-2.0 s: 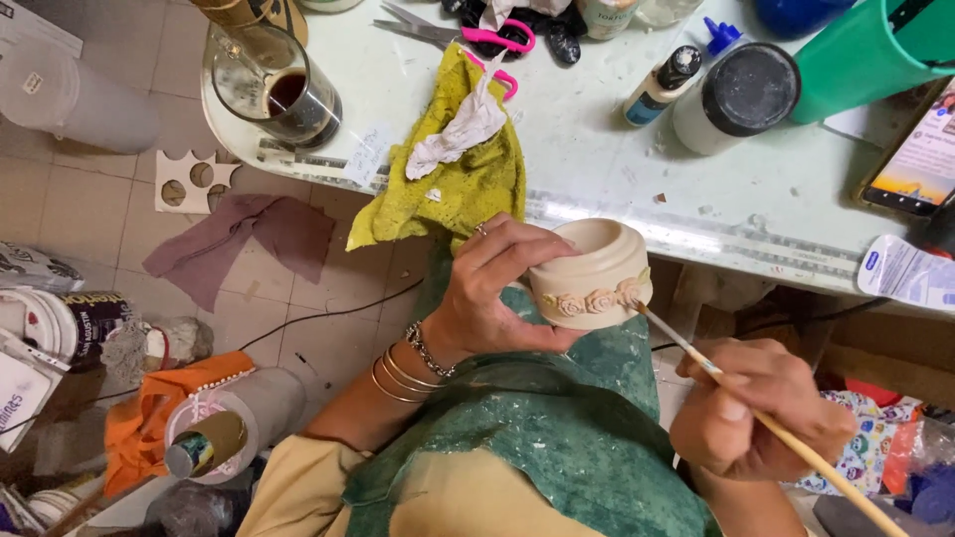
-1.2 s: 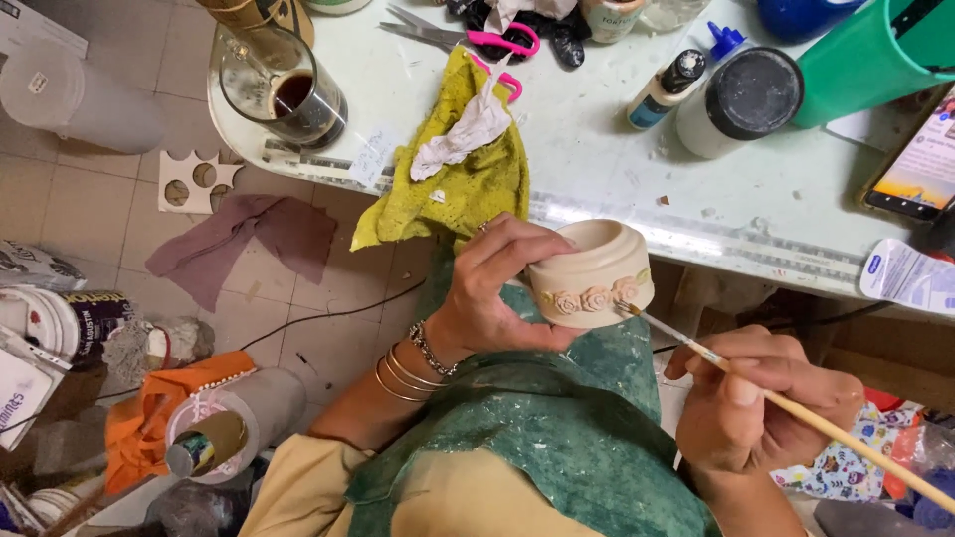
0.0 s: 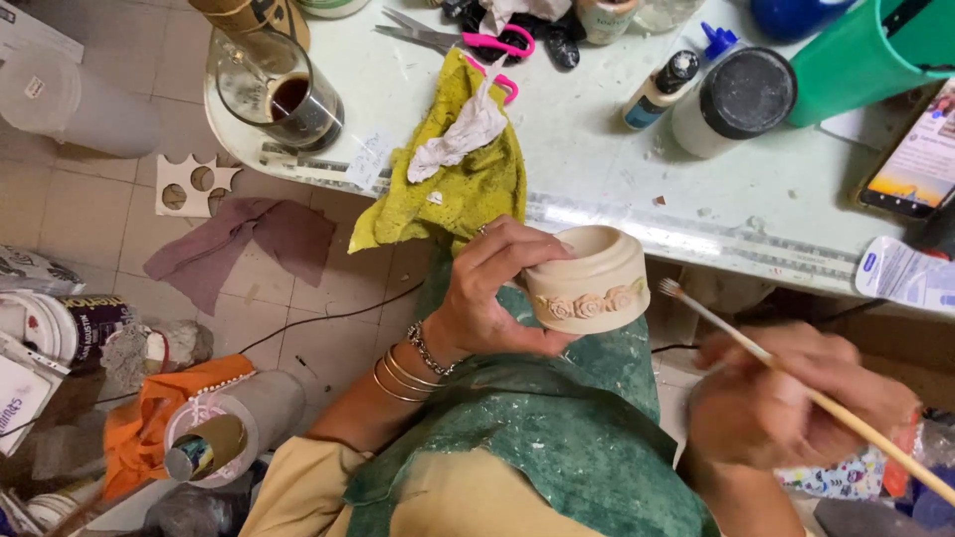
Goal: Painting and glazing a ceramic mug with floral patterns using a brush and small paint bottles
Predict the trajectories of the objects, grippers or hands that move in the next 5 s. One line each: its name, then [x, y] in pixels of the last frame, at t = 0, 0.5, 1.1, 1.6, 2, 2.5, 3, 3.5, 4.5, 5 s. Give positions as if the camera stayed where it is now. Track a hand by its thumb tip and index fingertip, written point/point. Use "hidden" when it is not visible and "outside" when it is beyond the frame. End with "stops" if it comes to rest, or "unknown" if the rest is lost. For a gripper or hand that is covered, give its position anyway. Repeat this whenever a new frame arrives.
cream ceramic mug with roses: [588, 279] [584, 287] [592, 291] [583, 248] [588, 254] [586, 257] [586, 237] [588, 221] [585, 205] [585, 205]
wooden paintbrush: [806, 391] [732, 316] [687, 320] [750, 405] [710, 420] [751, 415] [798, 402] [737, 102] [698, 354] [713, 364]
small paint bottle with blue label: [654, 98] [654, 98] [654, 98] [654, 98] [654, 98] [654, 98] [654, 98] [660, 96] [613, 328] [602, 332]
small black bottle cap: [680, 67] [680, 67] [680, 67] [680, 67] [680, 67] [680, 67] [680, 67] [688, 66] [666, 339] [666, 337]
left hand: [579, 328]/[562, 250] [533, 332]/[556, 255] [590, 321]/[600, 236] [596, 287]/[557, 232] [600, 286]/[567, 247] [601, 291]/[563, 244] [574, 251]/[568, 233] [597, 258]/[594, 219] [646, 357]/[646, 294] [627, 373]/[639, 308]
right hand: [807, 396]/[809, 371] [646, 381]/[719, 281] [599, 343]/[674, 280] [725, 374]/[728, 375] [678, 398]/[708, 388] [711, 378]/[770, 376] [780, 361]/[777, 364] [684, 99]/[705, 65] [627, 342]/[670, 326] [637, 366]/[659, 315]

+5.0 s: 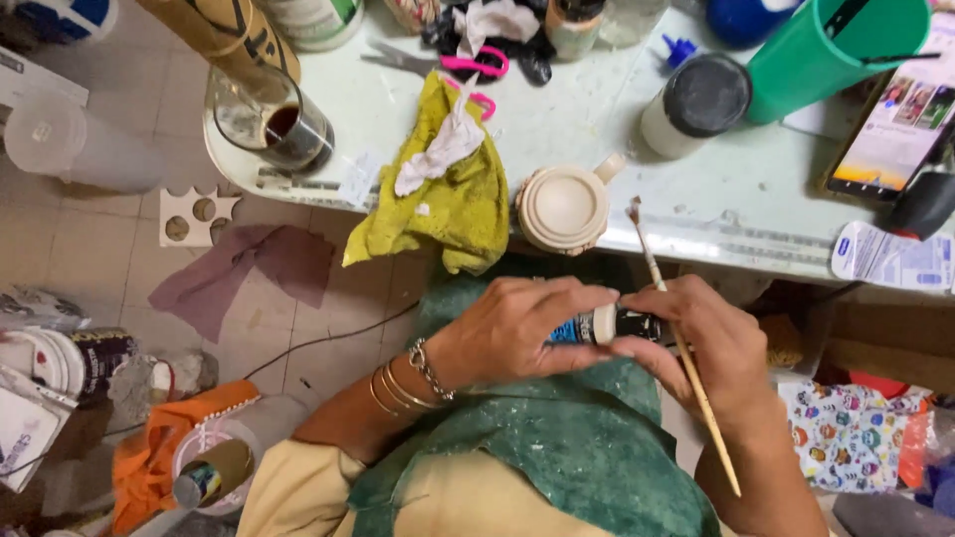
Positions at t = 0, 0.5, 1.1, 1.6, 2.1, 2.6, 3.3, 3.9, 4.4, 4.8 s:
wooden paintbrush: [683, 348] [682, 372] [748, 281] [702, 236] [806, 267] [797, 220] [807, 220] [806, 245] [802, 248] [821, 268]
small paint bottle with blue label: [582, 327] [567, 341] [569, 314] [564, 300] [560, 293] [554, 297] [558, 296] [562, 306] [538, 270] [561, 172]
small black bottle cap: [639, 325] [620, 345] [691, 244] [658, 208] [659, 195] stops
left hand: [604, 361]/[611, 299] [587, 356]/[594, 340] [574, 342]/[589, 295] [571, 322]/[578, 284] [567, 314]/[573, 274] [561, 317]/[567, 276] [567, 319]/[569, 277] [573, 326]/[573, 284] [554, 292]/[547, 245] [576, 194]/[565, 140]
right hand: [614, 355]/[632, 306] [637, 368]/[629, 345] [682, 255]/[724, 263] [665, 211]/[692, 218] [760, 221]/[759, 221] [741, 197]/[741, 206] [748, 194]/[747, 204] [774, 221]/[764, 227] [749, 226]/[742, 236] [787, 236]/[769, 242]

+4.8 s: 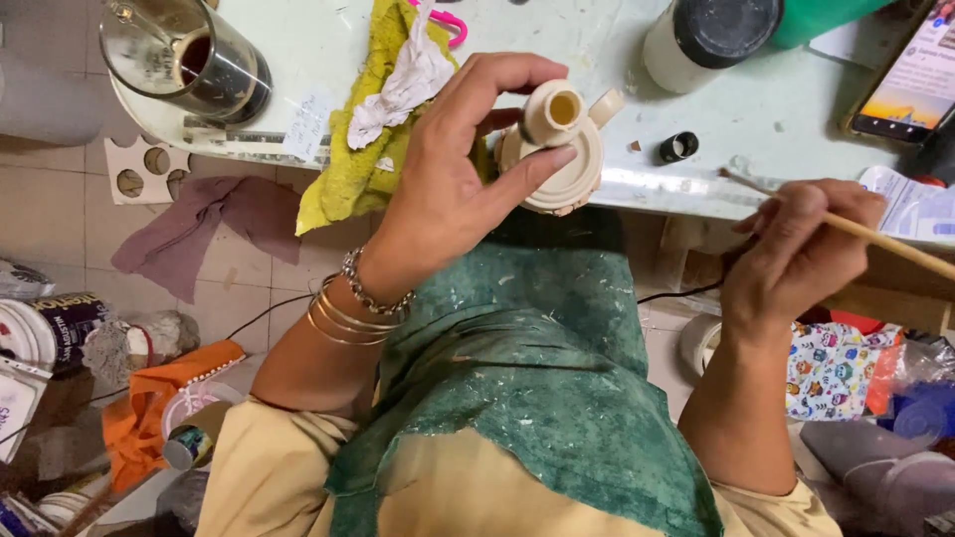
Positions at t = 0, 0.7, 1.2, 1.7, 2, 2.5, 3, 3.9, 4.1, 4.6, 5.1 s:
wooden paintbrush: [851, 227] [760, 191] [765, 256] [692, 252] [717, 274] [741, 279] [733, 287] [708, 303] [705, 346] [717, 337] [785, 121]
small paint bottle with blue label: [548, 116] [569, 169] [556, 205] [566, 228] [564, 238] [568, 235] [568, 239] [593, 275] [581, 287] [607, 305] [721, 113]
small black bottle cap: [679, 148] [679, 148] [655, 230] [643, 231] [638, 256] [639, 261] [634, 260] [662, 284] [662, 293] [660, 314] [780, 89]
left hand: [567, 148]/[553, 75] [586, 197]/[588, 133] [569, 222]/[601, 172] [577, 227]/[620, 201] [570, 237]/[616, 208] [580, 255]/[618, 205] [572, 254]/[614, 212] [605, 269]/[646, 257] [626, 293]/[648, 288] [622, 301]/[643, 270] [535, 184]/[570, 167]
right hand: [816, 190]/[791, 195] [682, 159]/[743, 172] [627, 241]/[738, 264] [630, 235]/[684, 267] [626, 272]/[693, 266] [625, 273]/[704, 277] [630, 275]/[697, 279] [658, 289]/[699, 296] [674, 305]/[705, 320] [689, 296]/[741, 313] [757, 74]/[827, 95]

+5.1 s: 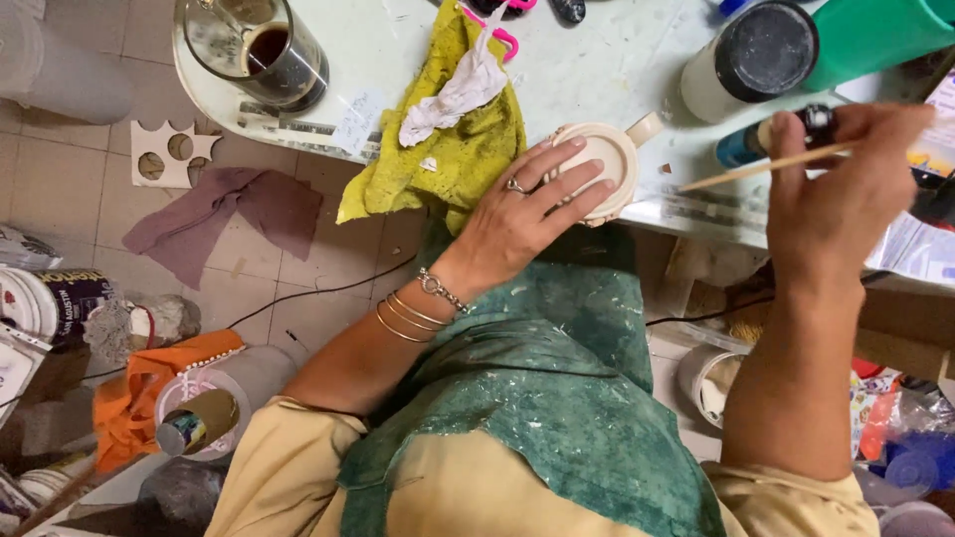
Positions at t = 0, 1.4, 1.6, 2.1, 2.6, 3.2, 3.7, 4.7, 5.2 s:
cream ceramic mug with roses: [592, 172] [599, 242] [594, 236] [586, 237] [594, 240] [600, 242] [596, 241] stops
wooden paintbrush: [813, 155] [844, 246] [840, 246] [851, 295] [784, 380] [803, 359] [800, 354] [774, 382] [756, 394]
left hand: [570, 195]/[608, 181] [601, 282]/[573, 214] [596, 278]/[573, 211] [606, 273]/[577, 219] [610, 270]/[586, 225] [606, 269]/[591, 233] [606, 268]/[584, 227] [601, 257]/[590, 223] [618, 269]/[591, 222]
right hand: [789, 110]/[856, 134] [782, 226]/[774, 226] [783, 227]/[773, 227] [819, 263]/[822, 265] [720, 337]/[730, 335] [729, 311]/[734, 320] [743, 320]/[756, 324] [717, 341]/[728, 332] [682, 343]/[683, 335]

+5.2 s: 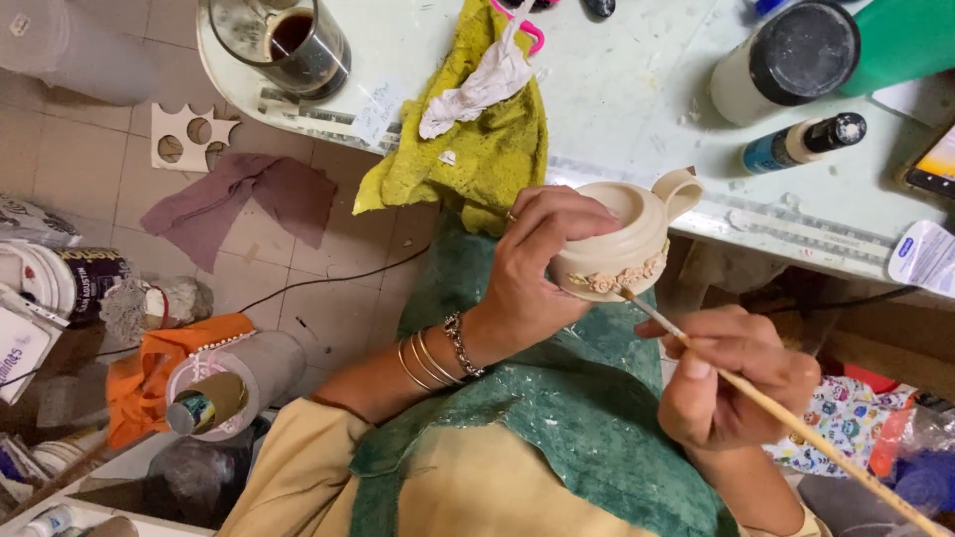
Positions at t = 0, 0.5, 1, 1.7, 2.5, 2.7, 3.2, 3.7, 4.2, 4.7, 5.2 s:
wooden paintbrush: [776, 410] [801, 398] [741, 421] [749, 404] [752, 411] [753, 414] [711, 419] [772, 410] [779, 415] [756, 415] [756, 420]
right hand: [701, 353]/[702, 345] [742, 345]/[746, 342] [691, 391]/[714, 368] [689, 358]/[735, 356] [698, 370]/[754, 371] [692, 357]/[772, 382] [674, 373]/[711, 381] [719, 358]/[737, 355] [714, 357]/[730, 354] [701, 363]/[751, 353] [716, 386]/[734, 381]

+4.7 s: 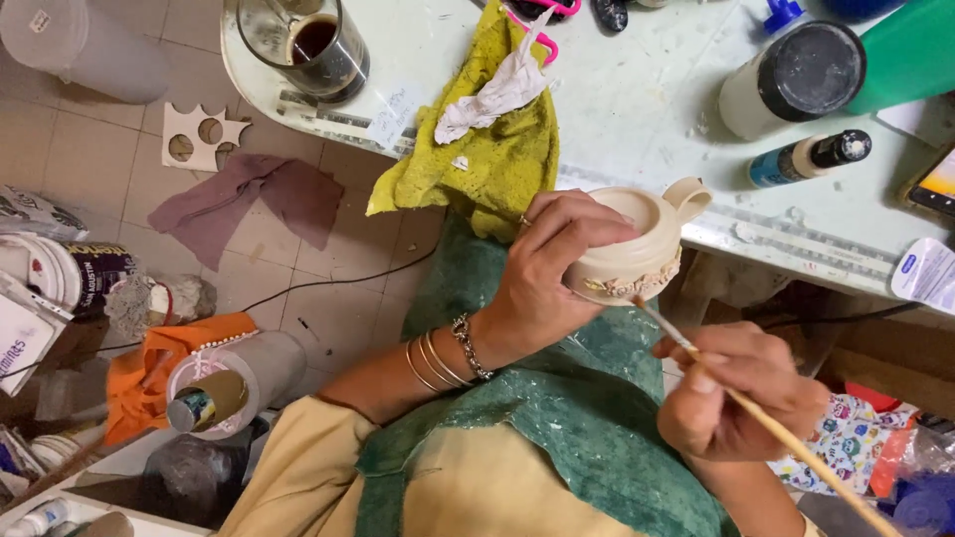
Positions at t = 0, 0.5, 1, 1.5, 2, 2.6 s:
cream ceramic mug with roses: [627, 246] [620, 242] [615, 288] [599, 276] [621, 91] [637, 80]
wooden paintbrush: [762, 418] [762, 423] [736, 355] [683, 317] [662, 130] outside
left hand: [654, 284]/[631, 228] [635, 267]/[619, 221] [608, 319]/[618, 284] [577, 255]/[613, 267] [530, 242]/[515, 212] [557, 264]/[552, 246]
right hand: [709, 367]/[759, 358] [723, 390]/[741, 386] [646, 376]/[698, 297] [625, 336]/[653, 279] [640, 135]/[646, 89] outside

